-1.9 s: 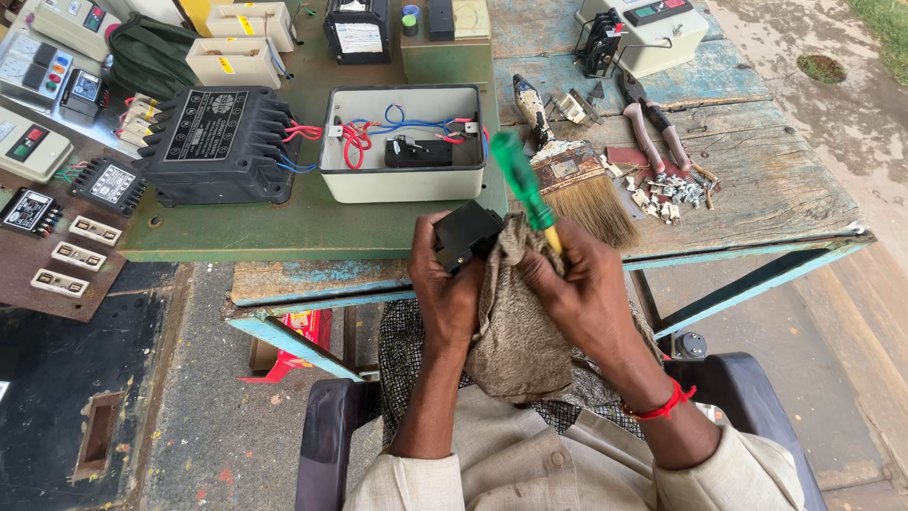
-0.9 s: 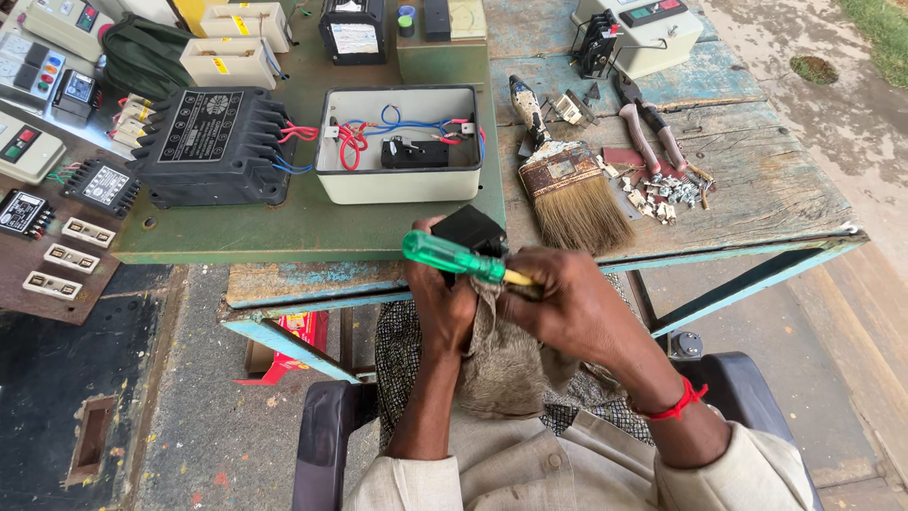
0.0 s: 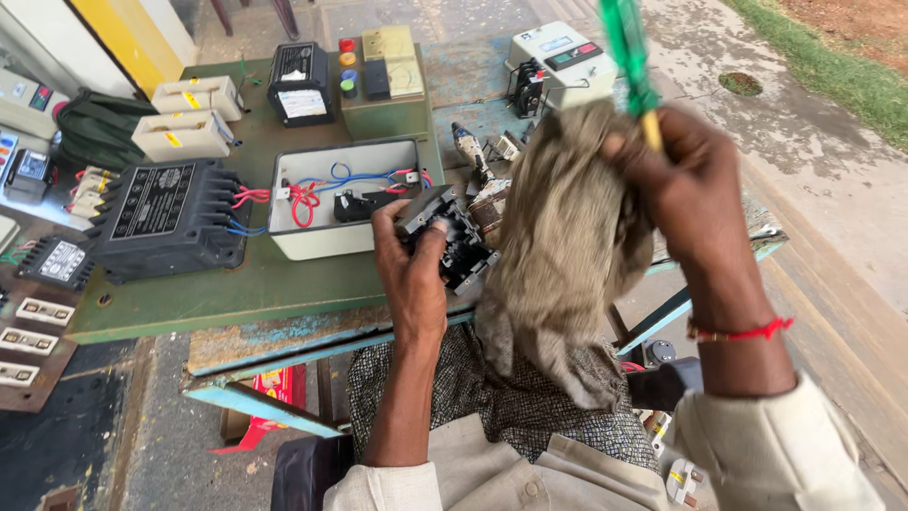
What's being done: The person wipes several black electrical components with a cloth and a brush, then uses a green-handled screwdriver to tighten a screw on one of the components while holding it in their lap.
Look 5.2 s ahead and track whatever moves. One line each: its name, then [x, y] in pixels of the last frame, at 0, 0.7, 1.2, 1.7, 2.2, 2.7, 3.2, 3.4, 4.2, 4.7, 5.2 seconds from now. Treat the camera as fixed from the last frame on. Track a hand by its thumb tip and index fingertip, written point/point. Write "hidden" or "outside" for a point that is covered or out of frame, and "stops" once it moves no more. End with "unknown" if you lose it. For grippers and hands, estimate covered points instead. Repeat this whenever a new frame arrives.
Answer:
black contactor housing: [451, 238] [521, 253] [555, 215] [597, 145] [514, 176] [489, 205] [493, 185] [490, 194] [476, 207] stops
dirty brown cloth: [565, 241] [655, 118] [591, 243] [688, 148] [617, 121] [619, 154] [652, 175] [636, 174] [641, 156] stops
green-handled screwdriver: [636, 78] [624, 123] [617, 150] [734, 8] [633, 82] [628, 117] [678, 155] [657, 155] [637, 125] [509, 187] [516, 175]
worn wide paintbrush: [487, 196] [487, 196] [487, 196] [487, 196] [487, 196] [487, 196] [487, 196] [487, 196] [487, 196] [487, 196] [497, 147]
left hand: [438, 225]/[419, 207] [515, 243]/[503, 179] [536, 198]/[554, 171] [572, 133]/[578, 117] [508, 162]/[501, 143] [490, 192]/[480, 175] [494, 190]/[467, 161] [485, 205]/[460, 167] [478, 209]/[460, 176] [476, 210]/[467, 183] [475, 213]/[467, 183]
right hand: [604, 148]/[611, 151] outside [639, 193]/[625, 180] [705, 121]/[704, 100] [682, 123]/[680, 94] [669, 161]/[674, 139] [675, 201]/[682, 191] [675, 181]/[672, 189] [651, 157]/[644, 174] [515, 227]/[544, 205] [510, 203]/[528, 203]

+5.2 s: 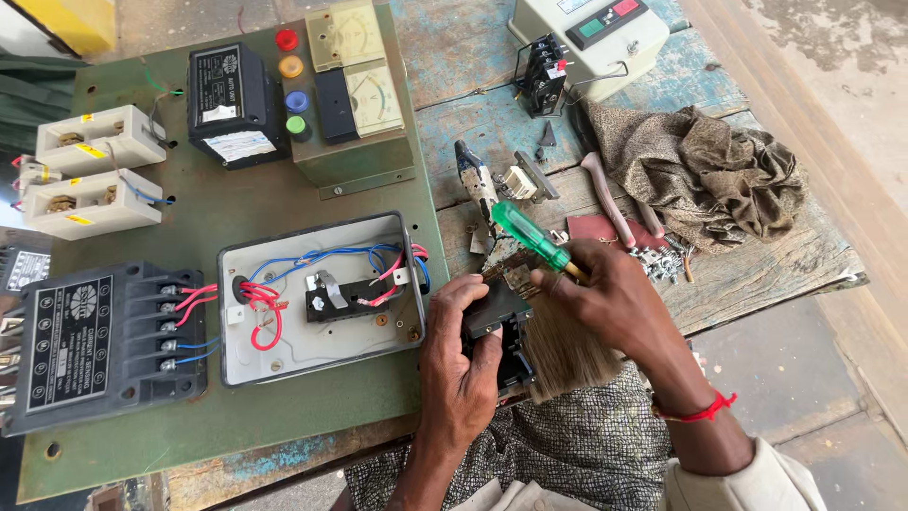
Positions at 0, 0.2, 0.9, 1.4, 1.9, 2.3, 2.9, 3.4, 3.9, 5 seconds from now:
black contactor housing: [499, 334] [488, 342] [510, 336] [460, 331] [482, 365] [493, 338] [540, 336] [586, 333] stops
green-handled screwdriver: [542, 244] [567, 207] [541, 169] [535, 155] [510, 153] [497, 141] [567, 154] [575, 148] stops
worn wide paintbrush: [525, 270] [533, 264] [517, 229] [500, 208] [488, 208] [475, 195] [483, 206] [466, 186] [451, 174] [451, 167]
small E-shaped metal core: [535, 176] [535, 176] [535, 176] [535, 176] [535, 176] [535, 176] [535, 176] [528, 173] [540, 172] [544, 195]
white plastic coil bobbin: [519, 182] [519, 182] [519, 182] [519, 182] [519, 182] [519, 182] [519, 182] [519, 182] [530, 193] [539, 218]
left hand: [496, 329]/[483, 291] [495, 329]/[479, 289] [498, 312]/[489, 263] [486, 282]/[484, 254] [535, 352]/[509, 273] [534, 351]/[510, 278] [574, 312]/[579, 246] [521, 290]/[508, 258] [513, 258]/[500, 224] [538, 245]/[513, 210]
right hand: [536, 286]/[557, 272] [558, 264]/[563, 257] [531, 218]/[547, 228] [517, 199]/[529, 206] [509, 190]/[548, 210] [499, 180]/[525, 190] [593, 187]/[595, 167] [537, 181]/[557, 185] [546, 191]/[560, 188] [557, 216]/[561, 186]

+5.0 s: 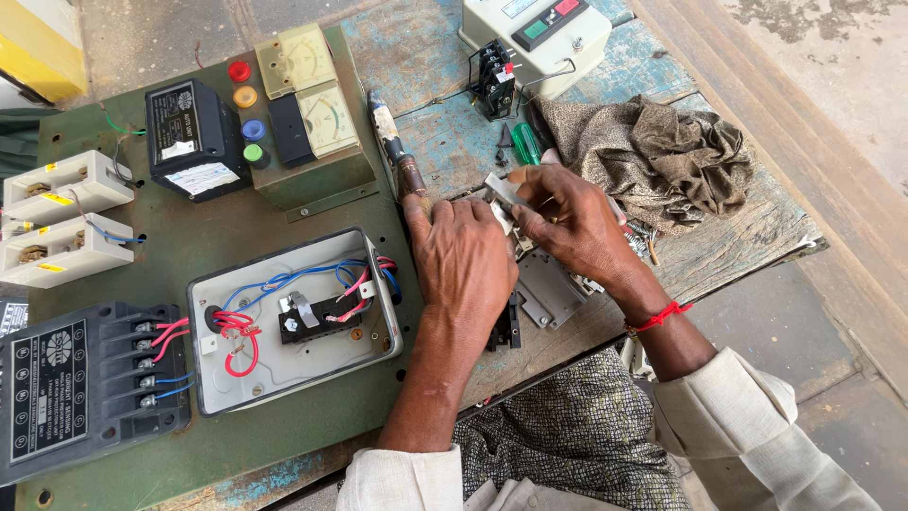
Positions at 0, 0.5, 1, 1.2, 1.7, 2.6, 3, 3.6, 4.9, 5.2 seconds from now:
dirty brown cloth: [655, 156] [655, 156] [655, 156] [655, 156] [655, 156] [653, 115] [603, 164] [576, 188] [610, 195] [622, 198]
worn wide paintbrush: [409, 176] [401, 171] [437, 181] [434, 180] [434, 191] stops
small E-shaped metal core: [504, 193] [549, 172] [533, 202] [526, 206] [540, 176] [542, 189] [530, 191] [512, 195] [533, 207] [541, 208]
left hand: [503, 243]/[474, 211] [502, 255]/[468, 230] [513, 235]/[505, 186] [504, 231]/[503, 184] [541, 200]/[518, 145] [516, 161]/[531, 149] [516, 165]/[516, 133] [485, 179]/[502, 154] [523, 184]/[544, 147] [540, 186]/[549, 153]
right hand: [517, 212]/[518, 183] [563, 177]/[545, 164] [554, 203]/[528, 189] [542, 209]/[538, 190] [567, 185]/[550, 174] [723, 109]/[733, 112] [566, 169]/[565, 151] [617, 165]/[618, 153] [574, 199]/[566, 176] [571, 200]/[570, 179]

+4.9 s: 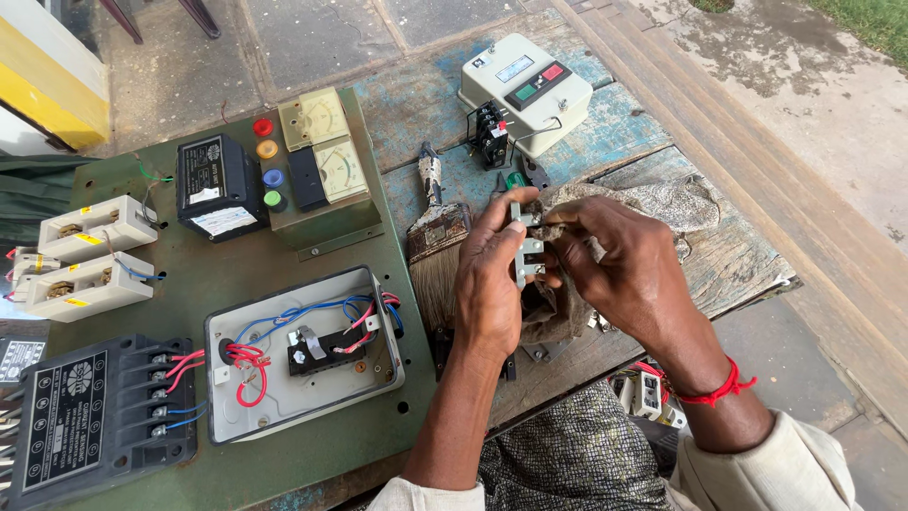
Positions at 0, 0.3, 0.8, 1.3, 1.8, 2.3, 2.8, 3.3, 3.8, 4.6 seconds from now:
dirty brown cloth: [596, 234] [608, 236] [621, 217] [564, 273] [560, 268] [604, 233] [604, 225] [611, 222] [607, 224] [595, 235]
small E-shaped metal core: [526, 244] [533, 245] [533, 255] [510, 249] [487, 243] [502, 252] [508, 249] [507, 244] [508, 242] [519, 249]
left hand: [517, 223]/[535, 192] [532, 226]/[539, 197] [520, 219]/[543, 212] [522, 229]/[544, 227] [459, 208]/[481, 197] [472, 206]/[494, 192] [484, 212]/[505, 202] [484, 219]/[498, 202] [491, 230]/[494, 212] [494, 232]/[504, 219]
right hand: [561, 237]/[554, 217] [559, 238]/[557, 219] [552, 244]/[554, 234] [616, 219]/[621, 218] [558, 201]/[560, 194] [533, 257]/[516, 229] [535, 280]/[512, 251] [525, 287]/[519, 271] [528, 312]/[515, 296] [555, 272]/[548, 251]

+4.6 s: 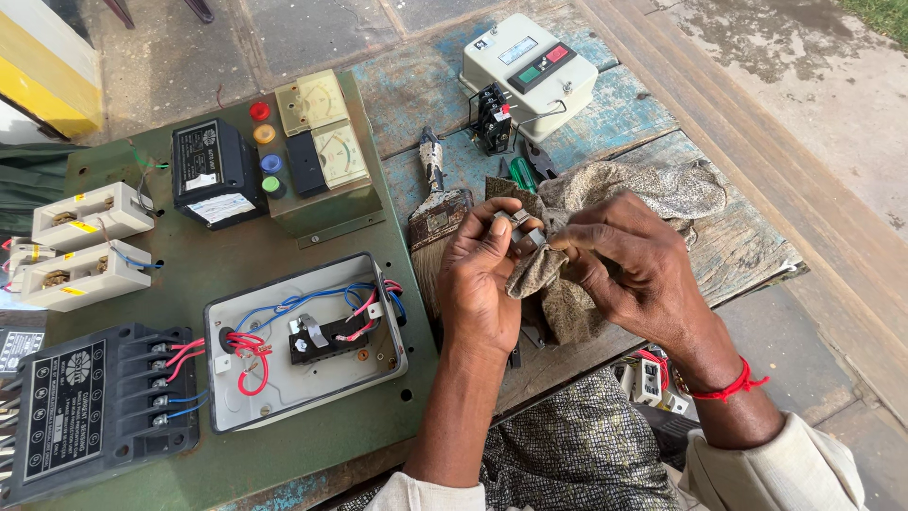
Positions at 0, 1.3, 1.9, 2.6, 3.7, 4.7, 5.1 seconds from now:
dirty brown cloth: [603, 220] [598, 228] [595, 228] [605, 222] [610, 214] [578, 255] [587, 239]
small E-shaped metal core: [524, 236] [516, 228] [522, 242] [524, 249] [554, 257] [550, 233] [504, 215]
left hand: [498, 219]/[509, 205] [501, 221]/[507, 199] [519, 263]/[518, 189] [514, 262]/[507, 166] [501, 233]/[485, 158] [525, 213]/[548, 207] [494, 211]/[513, 206]
right hand: [561, 258]/[554, 237] [556, 258]/[539, 239] [552, 259]/[542, 228] [534, 307]/[522, 220] [546, 286]/[549, 207] [523, 295]/[531, 183] [536, 269]/[539, 234]

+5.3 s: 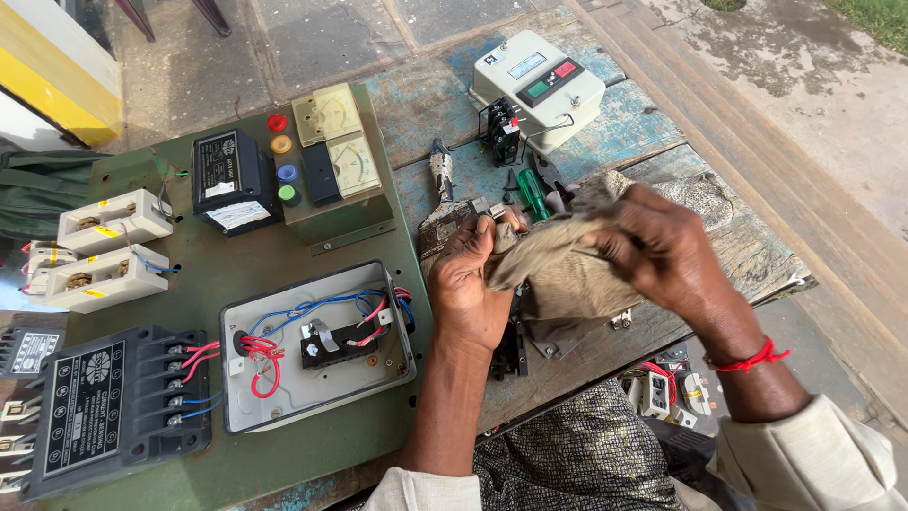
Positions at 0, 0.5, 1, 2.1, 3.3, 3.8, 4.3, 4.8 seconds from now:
dirty brown cloth: [582, 263] [601, 233] [577, 235] [576, 261] [591, 248] [603, 224] [606, 215] [634, 214]
worn wide paintbrush: [445, 227] [445, 227] [445, 227] [445, 227] [445, 227] [445, 227] [442, 196] [445, 186]
small E-shaped metal core: [502, 223] [489, 235] [475, 247] [465, 262] [461, 249] [490, 285] [458, 255] [458, 259]
left hand: [479, 223]/[499, 225] [475, 212]/[509, 211] [445, 217]/[478, 227] [432, 241]/[503, 201] [478, 234]/[485, 249] [501, 301]/[461, 271] [440, 252]/[429, 227] [434, 244]/[422, 225]
right hand: [588, 238]/[586, 223] [513, 255]/[523, 243] [542, 230]/[546, 226] [551, 261]/[561, 256] [670, 170]/[665, 170] [627, 187]/[690, 128] [676, 198]/[684, 129] [520, 263]/[530, 216]

